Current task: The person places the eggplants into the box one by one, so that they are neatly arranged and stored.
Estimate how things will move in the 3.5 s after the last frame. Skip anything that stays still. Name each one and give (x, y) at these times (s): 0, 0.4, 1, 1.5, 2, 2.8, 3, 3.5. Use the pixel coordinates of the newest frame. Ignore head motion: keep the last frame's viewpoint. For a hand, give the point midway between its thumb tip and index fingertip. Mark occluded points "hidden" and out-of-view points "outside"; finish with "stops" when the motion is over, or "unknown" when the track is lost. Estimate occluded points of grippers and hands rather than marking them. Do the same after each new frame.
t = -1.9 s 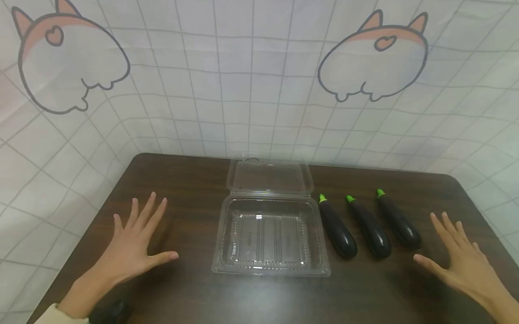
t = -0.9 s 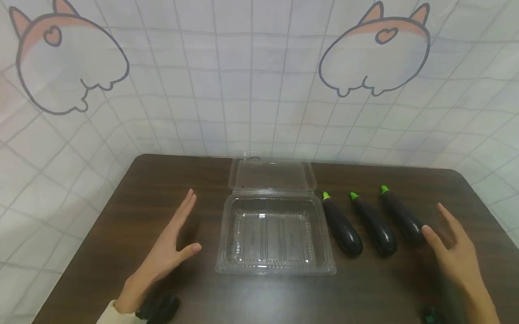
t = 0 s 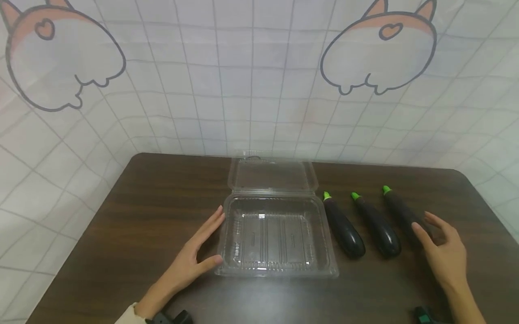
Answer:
dark purple eggplant: (406, 217) (408, 215) (405, 214) (407, 209) (401, 199) (363, 187) (353, 187) (327, 190)
right hand: (413, 217) (408, 221) (408, 222) (413, 218) (406, 210) (370, 196) (361, 195) (338, 196)

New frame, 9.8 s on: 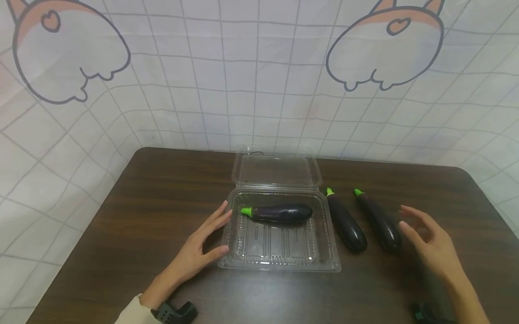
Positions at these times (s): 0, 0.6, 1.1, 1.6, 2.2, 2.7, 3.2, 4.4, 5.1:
dark purple eggplant: (379, 221) (379, 221) (379, 221) (378, 221) (379, 219) (379, 215) (380, 211) (358, 193) (333, 193)
right hand: (395, 214) (389, 219) (382, 221) (381, 222) (381, 221) (383, 220) (384, 217) (368, 197) (346, 197)

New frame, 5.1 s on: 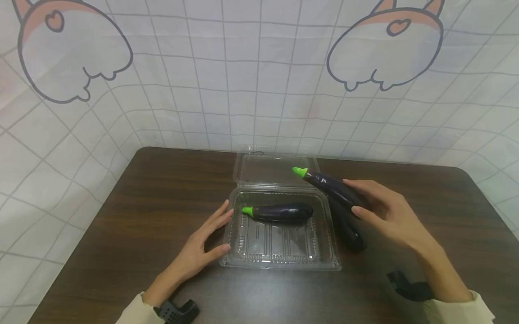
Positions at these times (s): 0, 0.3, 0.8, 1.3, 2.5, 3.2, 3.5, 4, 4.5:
dark purple eggplant: (333, 189) (323, 193) (304, 200) (292, 211) (280, 226) (279, 229) stops
right hand: (346, 196) (335, 199) (315, 204) (302, 211) (289, 226) (288, 226) (289, 226) (292, 223) (319, 212)

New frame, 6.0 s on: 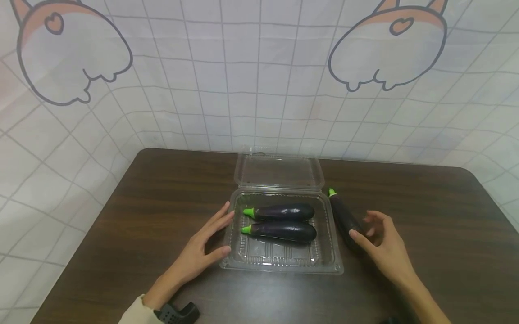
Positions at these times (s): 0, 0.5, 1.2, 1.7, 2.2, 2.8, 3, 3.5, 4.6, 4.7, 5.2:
dark purple eggplant: (348, 221) (349, 219) (349, 219) (349, 218) (352, 215) (361, 207) (357, 204) (335, 204) (295, 214) (291, 218) (280, 236)
right hand: (357, 221) (352, 222) (350, 224) (351, 223) (354, 221) (362, 215) (360, 213) (343, 214) (305, 220) (301, 222) (291, 236)

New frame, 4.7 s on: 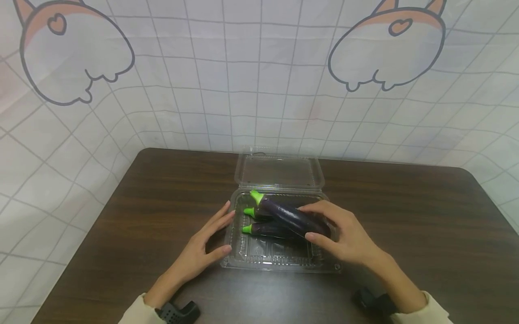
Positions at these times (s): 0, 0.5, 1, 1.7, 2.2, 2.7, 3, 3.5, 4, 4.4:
dark purple eggplant: (291, 217) (281, 235) (280, 246) stops
left hand: (233, 228) (234, 228) (233, 228) (233, 228) (234, 228) (233, 228) (232, 225) (223, 183) (225, 161) (231, 163)
right hand: (302, 221) (292, 235) (289, 242) (286, 242) (286, 244) (287, 246) (288, 244) (319, 191) (327, 171) (323, 173)

